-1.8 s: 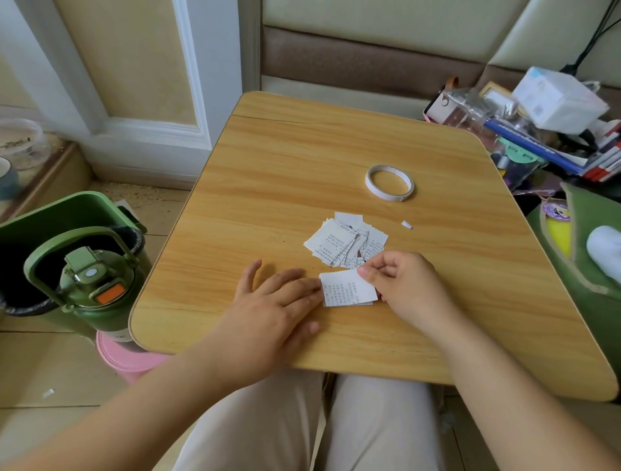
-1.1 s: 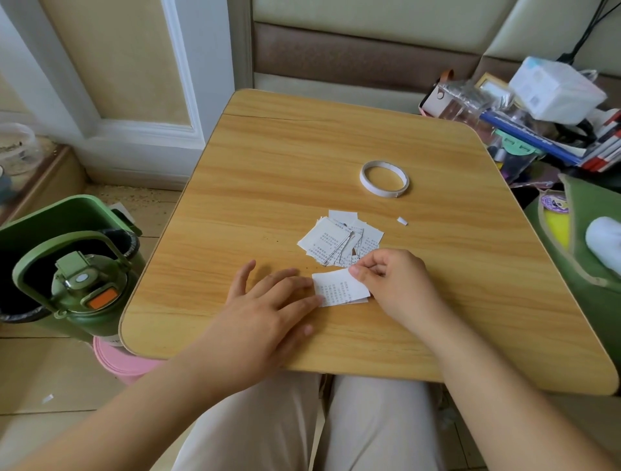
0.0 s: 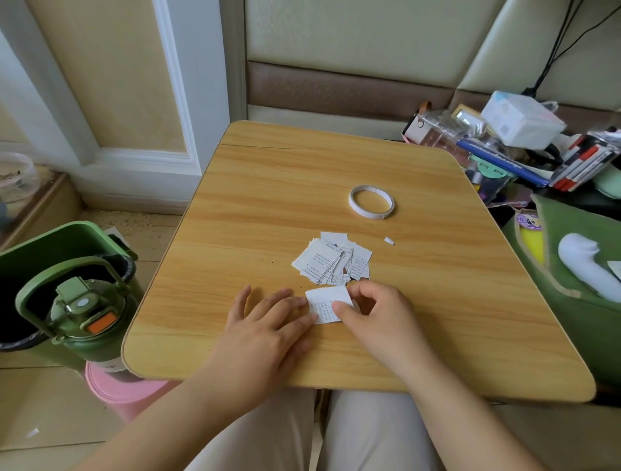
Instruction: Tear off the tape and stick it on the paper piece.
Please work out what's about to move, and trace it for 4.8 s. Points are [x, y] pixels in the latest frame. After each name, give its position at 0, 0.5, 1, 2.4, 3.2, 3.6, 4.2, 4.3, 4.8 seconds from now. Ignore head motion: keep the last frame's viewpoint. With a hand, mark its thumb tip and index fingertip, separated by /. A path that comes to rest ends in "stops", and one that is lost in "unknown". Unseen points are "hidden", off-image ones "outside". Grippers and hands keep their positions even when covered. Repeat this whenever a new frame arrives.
joined printed paper pieces: [329, 304] [340, 285] [353, 241] [355, 235] [355, 234] [354, 237] [367, 247] stops
left hand: [304, 340]/[307, 325] [292, 295]/[297, 291] [325, 230]/[330, 238] [328, 221]/[329, 224] [339, 221]/[351, 226] [346, 227]/[345, 237] [359, 229]/[367, 245] [364, 234]/[367, 249] [357, 222]/[365, 232]
right hand: [333, 303]/[335, 301] [347, 284]/[348, 292] [361, 239]/[358, 245] [372, 228]/[375, 233] [376, 222]/[387, 235] [374, 226]/[386, 237] [373, 223]/[391, 237] [379, 222]/[393, 239] [383, 223]/[395, 234]

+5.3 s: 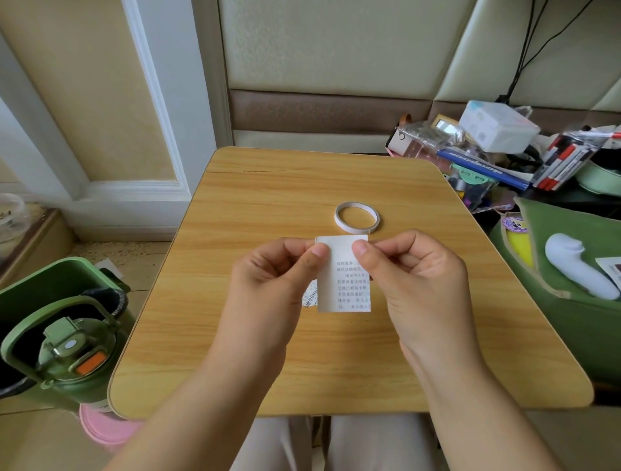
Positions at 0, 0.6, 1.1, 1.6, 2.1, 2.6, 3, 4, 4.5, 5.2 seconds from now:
joined printed paper pieces: [343, 274] [338, 267] [335, 278] [327, 283] [307, 328] [308, 331] [305, 332] [303, 331] [304, 331] [285, 323]
left hand: [327, 249]/[337, 255] [320, 253]/[319, 263] [317, 272]/[322, 284] [319, 271]/[325, 284] [289, 336]/[289, 332] [297, 345]/[294, 349] [300, 345]/[295, 346] [300, 344]/[297, 343] [297, 343]/[294, 343] [274, 343]/[266, 345]
right hand: [352, 243]/[370, 253] [348, 254]/[346, 265] [326, 267]/[330, 282] [325, 271]/[321, 280] [320, 318]/[334, 318] [325, 315]/[324, 322] [319, 318]/[316, 324] [317, 325]/[314, 332] [320, 319]/[319, 326] [363, 326]/[361, 321]

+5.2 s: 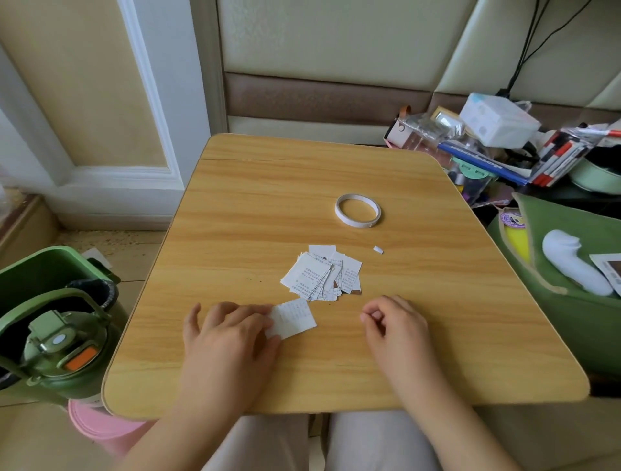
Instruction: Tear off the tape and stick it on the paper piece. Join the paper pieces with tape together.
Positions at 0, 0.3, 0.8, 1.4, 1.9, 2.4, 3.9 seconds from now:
joined printed paper pieces: [289, 319] [246, 246] [246, 219] [241, 227] stops
white tape roll: [358, 211] [358, 211] [351, 208] [339, 203] [363, 204] [347, 206] [343, 208]
left hand: [276, 339]/[267, 341] [237, 265]/[227, 261] [263, 254]/[260, 232] [347, 224]/[359, 235] [376, 217]/[390, 226] [363, 213]/[374, 232] [368, 193]/[362, 228]
right hand: [365, 321]/[364, 316] [368, 256]/[370, 236] [365, 223]/[358, 221] [363, 223]/[369, 186] [382, 212]/[380, 195] [366, 215]/[394, 177] [370, 207]/[373, 205]

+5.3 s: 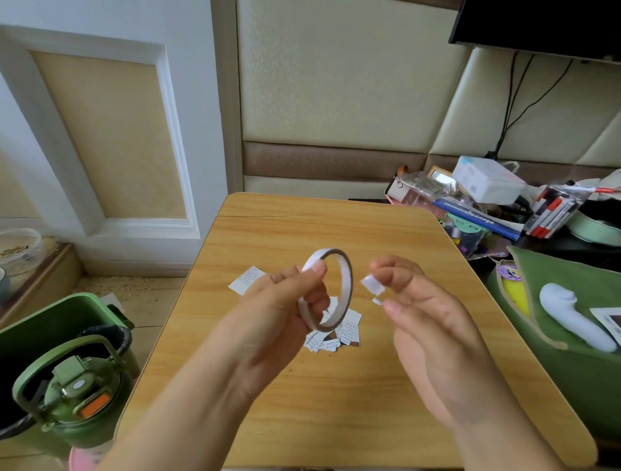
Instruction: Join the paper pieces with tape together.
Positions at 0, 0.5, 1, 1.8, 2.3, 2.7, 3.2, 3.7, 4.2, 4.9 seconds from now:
white tape roll: [326, 289] [323, 330] [293, 334] [302, 352] [310, 350] [312, 361] [308, 360] [306, 367] [302, 352] [247, 361]
small piece of double-sided tape: [373, 285] [355, 281] [353, 273] [347, 253] [338, 281] [331, 295] [326, 295] [325, 294] [337, 274] [347, 327]
left hand: [334, 269]/[317, 282] [342, 322]/[362, 297] [314, 329]/[307, 338] [330, 327]/[351, 319] [311, 321]/[353, 297] [325, 312]/[342, 305] [323, 307]/[325, 309] [316, 301]/[325, 305] [308, 304]/[345, 285] [327, 386]/[357, 327]
right hand: [379, 317]/[363, 283] [387, 333]/[348, 279] [356, 326]/[340, 274] [368, 296]/[342, 252] [392, 318]/[336, 282] [383, 327]/[329, 296] [376, 325]/[331, 289] [377, 314]/[336, 273] [384, 295]/[371, 283] [345, 336]/[342, 330]

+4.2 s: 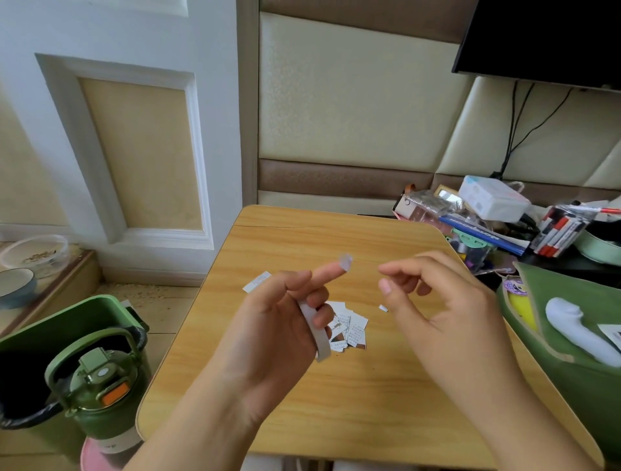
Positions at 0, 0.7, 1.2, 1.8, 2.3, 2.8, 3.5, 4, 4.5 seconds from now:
white tape roll: [314, 328] [268, 328] [271, 344] [271, 343] [263, 340] [265, 340] [273, 319] [277, 298] [285, 293]
small piece of double-sided tape: [345, 262] [354, 304] [375, 315] [383, 321] [383, 324] [381, 328] [364, 309] [334, 289] [323, 278]
white tape backing scrap: hidden hidden hidden hidden hidden hidden hidden [366, 292] [380, 300]
left hand: [321, 285]/[352, 274] [337, 347]/[363, 305] [363, 381]/[393, 318] [365, 375]/[410, 336] [365, 376]/[413, 331] [357, 375]/[404, 340] [346, 345]/[378, 313] [321, 302]/[344, 290] [311, 289]/[330, 281]
right hand: [387, 282]/[376, 274] [352, 315]/[349, 310] [375, 321]/[370, 313] [383, 331]/[379, 321] [384, 334]/[375, 334] [382, 339]/[375, 337] [361, 314]/[359, 322] [363, 289]/[370, 300] [386, 298]/[389, 298]

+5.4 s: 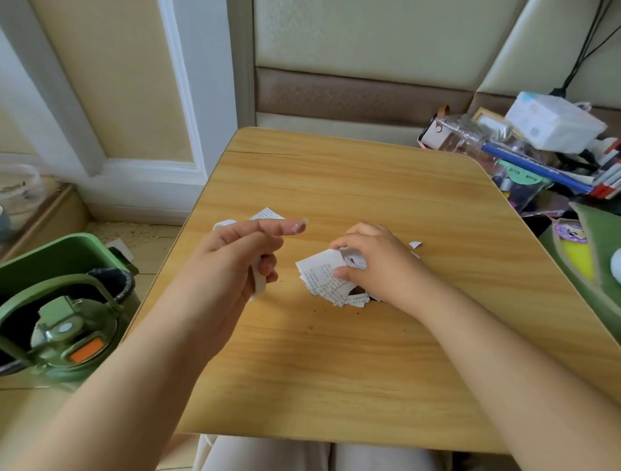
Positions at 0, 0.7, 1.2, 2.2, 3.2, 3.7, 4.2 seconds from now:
white tape roll: [243, 257] [205, 305] [242, 357] [245, 337] [256, 304] [261, 303] [287, 306]
small piece of double-sided tape: [300, 226] [308, 304] [329, 348] [348, 355] hidden hidden hidden
single printed paper piece: [325, 265] [354, 333] [355, 388] [355, 388] [354, 352] [357, 352] [360, 351]
left hand: [278, 242]/[310, 234] [289, 316]/[316, 309] [305, 368]/[343, 355] [341, 368]/[361, 341] [307, 360]/[334, 346] [303, 360]/[335, 337] [307, 370]/[331, 347]
right hand: [331, 268]/[327, 248] [356, 312]/[370, 318] [360, 323]/[344, 310] [349, 371]/[350, 380] [376, 345]/[357, 355] [381, 345]/[358, 353] [382, 346]/[357, 353]

